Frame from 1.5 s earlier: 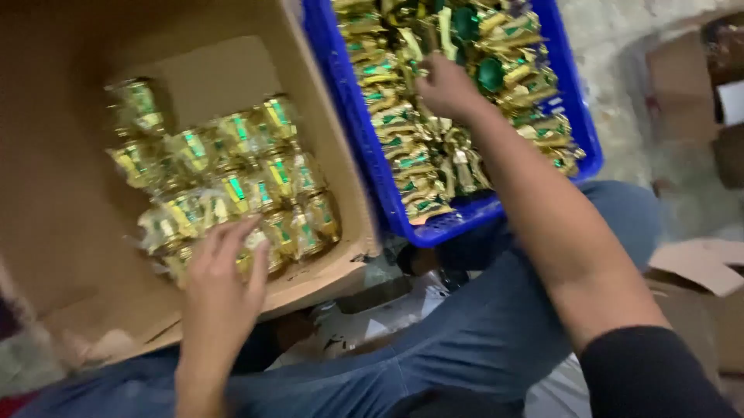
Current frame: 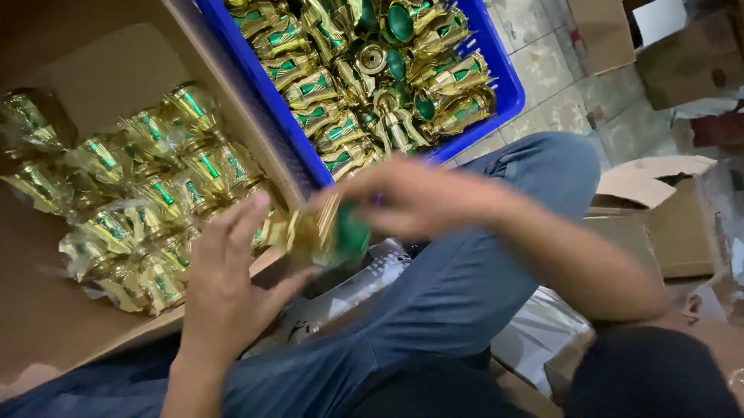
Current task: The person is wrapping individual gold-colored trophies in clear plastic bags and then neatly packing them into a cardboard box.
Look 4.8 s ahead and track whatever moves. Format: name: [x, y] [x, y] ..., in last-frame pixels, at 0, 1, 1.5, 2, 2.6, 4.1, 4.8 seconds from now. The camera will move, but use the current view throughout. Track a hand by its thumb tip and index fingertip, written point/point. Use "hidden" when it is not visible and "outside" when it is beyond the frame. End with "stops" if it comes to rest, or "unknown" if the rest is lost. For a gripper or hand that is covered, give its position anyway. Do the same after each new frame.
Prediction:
gold and green trophy cup: [320, 232] [300, 258] [302, 249] [295, 242] [276, 243] [282, 269] hidden
round gold trophy lid: hidden hidden hidden hidden [439, 67] [267, 235] hidden
left hand: [311, 271]/[261, 196] [307, 279]/[275, 242] [303, 277]/[279, 232] [299, 266]/[272, 223] [297, 271]/[251, 204] [315, 279]/[242, 228] outside
right hand: [367, 212]/[313, 209] [484, 77]/[489, 72] [496, 98]/[504, 88] [500, 101]/[511, 90] [474, 65]/[467, 67] [264, 280]/[238, 239] unknown

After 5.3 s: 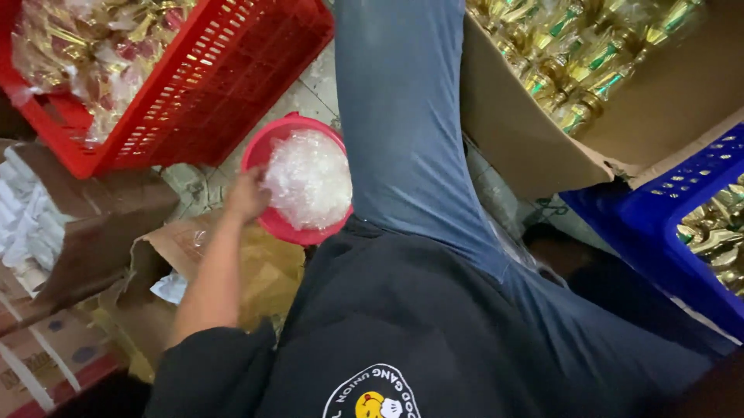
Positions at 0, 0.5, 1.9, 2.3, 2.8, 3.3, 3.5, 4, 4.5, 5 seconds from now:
gold and green trophy cup: hidden outside [738, 216] [708, 217] outside outside outside outside outside outside
clear plastic bag: [279, 176] [262, 113] [688, 165] [681, 138] [742, 136] [702, 119] [723, 99] outside outside outside
left hand: [268, 194]/[265, 172] [233, 128]/[244, 104] [690, 144]/[713, 152] [704, 90]/outside outside/[720, 66] [656, 62]/[683, 71] [651, 43]/[718, 51] [669, 84]/outside [743, 167]/outside outside

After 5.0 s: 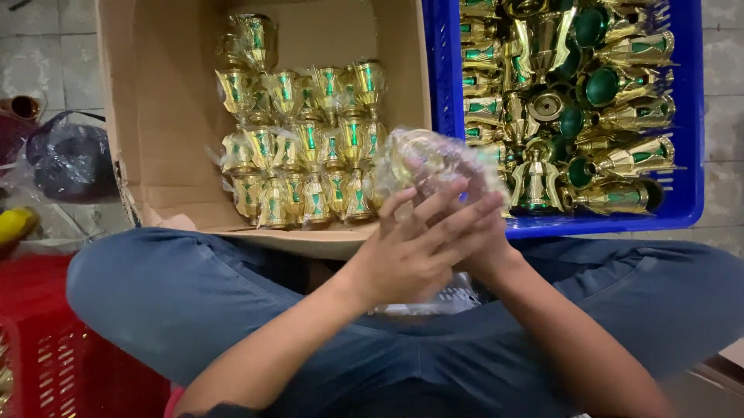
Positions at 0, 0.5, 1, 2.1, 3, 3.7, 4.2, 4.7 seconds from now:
gold and green trophy cup: [424, 172] [409, 208] [414, 217] [409, 224] [419, 182] [415, 224] [406, 224] [402, 224]
round gold trophy lid: [418, 175] [418, 171] [419, 185] [414, 189] [441, 150] [417, 189] hidden hidden
clear plastic bag: [432, 168] [434, 189] [422, 202] [426, 210] [449, 193] [431, 205] [428, 218] [413, 206]
left hand: [452, 239]/[504, 221] [390, 175]/[389, 150] [379, 162]/[380, 160] [385, 176]/[390, 175] [436, 221]/[413, 169] [410, 200]/[415, 199] [424, 241]/[398, 180] [400, 211]/[392, 192]
right hand: [427, 203]/[411, 183] [421, 213]/[435, 175] [426, 227]/[423, 188] [415, 220]/[415, 186] [424, 174]/[451, 167] [424, 217]/[427, 183] [403, 235]/[402, 200] [428, 225]/[419, 207]

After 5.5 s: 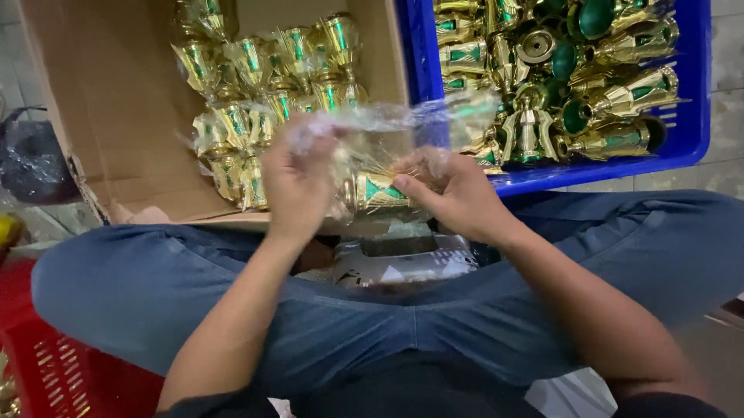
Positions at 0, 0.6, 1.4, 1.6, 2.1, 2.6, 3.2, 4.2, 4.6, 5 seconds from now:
gold and green trophy cup: [381, 192] [389, 182] [411, 184] [408, 190] [405, 216] [410, 208] [388, 225] [380, 206] [389, 200] [389, 195]
clear plastic bag: [389, 145] [393, 142] [411, 153] [408, 159] [402, 205] [410, 197] [390, 213] [383, 197] [391, 192] [393, 189]
left hand: [328, 128]/[342, 117] [413, 186]/[391, 152] [377, 158]/[394, 152] [347, 146]/[383, 132] [348, 146]/[361, 168] [415, 191]/[423, 179] [407, 195]/[383, 196] [392, 153]/[379, 163] [405, 171]/[390, 160] [398, 168]/[391, 162]
right hand: [401, 186]/[398, 180] [406, 171]/[409, 175] [467, 124]/[453, 130] [480, 123]/[459, 119] [420, 158]/[430, 166] [419, 164]/[413, 166] [416, 201]/[402, 180] [397, 173]/[383, 160] [403, 157]/[387, 145] [413, 180]/[399, 130]

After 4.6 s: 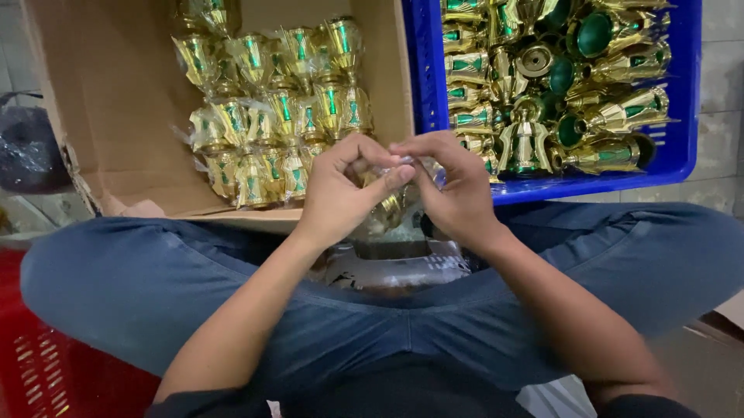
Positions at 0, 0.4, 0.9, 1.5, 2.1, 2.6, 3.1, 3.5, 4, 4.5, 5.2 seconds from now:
gold and green trophy cup: [389, 203] [391, 198] [406, 208] [398, 161] [400, 169] [419, 191] [425, 192] [432, 199] [430, 194] [458, 179] [444, 171]
round gold trophy lid: hidden hidden [383, 223] [398, 170] [398, 158] [419, 148] [428, 165] [436, 168] [435, 151] [444, 129] [434, 121]
clear plastic bag: [392, 195] [395, 192] [407, 203] [396, 155] [400, 162] [418, 175] [417, 184] [422, 191] [424, 181] [444, 177] [433, 168]
left hand: [406, 174]/[392, 164] [400, 172]/[394, 165] [392, 184]/[383, 183] [345, 131]/[336, 137] [340, 122]/[347, 130] [370, 158]/[387, 142] [375, 189]/[391, 124] [389, 229]/[373, 93] [384, 190]/[359, 110] [398, 179]/[416, 188] [385, 171]/[380, 140]
right hand: [405, 162]/[390, 149] [414, 184]/[401, 135] [403, 185]/[405, 173] [423, 147]/[428, 138] [389, 198]/[422, 144] [448, 183]/[412, 144] [425, 230]/[427, 159] [439, 218]/[422, 157] [441, 201]/[422, 157] [479, 149]/[435, 134] [465, 145]/[422, 136]

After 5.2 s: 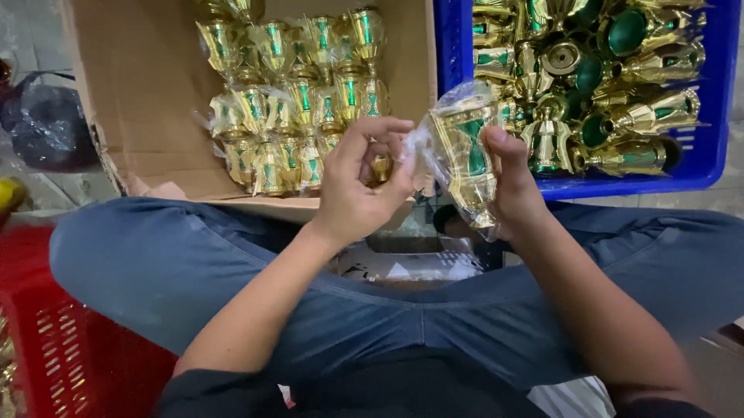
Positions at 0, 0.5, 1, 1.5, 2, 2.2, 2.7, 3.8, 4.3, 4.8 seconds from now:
gold and green trophy cup: [470, 160] [459, 168] [458, 177] [454, 189] [435, 195] [429, 191] [463, 196] [414, 199] [420, 181] outside
round gold trophy lid: [463, 108] [458, 119] [465, 135] [468, 155] [434, 195] [429, 186] [470, 169] hidden [397, 177] hidden
clear plastic bag: [460, 156] [450, 158] [459, 164] [456, 183] [435, 184] [430, 181] [463, 185] [413, 197] [417, 180] outside
left hand: [411, 157]/[409, 124] [413, 156]/[393, 123] [425, 161]/[422, 131] [423, 170]/[419, 158] [400, 165]/[397, 160] [393, 154]/[386, 149] [418, 175]/[415, 170] [431, 234]/[420, 160] [410, 212]/[404, 156] outside
right hand: [495, 134]/[448, 124] [482, 142]/[462, 172] [486, 139]/[437, 144] [487, 138]/[437, 127] [493, 146]/[472, 153] [481, 152]/[462, 147] [437, 219]/[452, 135] [423, 235]/[412, 175] [414, 215]/[419, 155] [402, 202]/[394, 158]

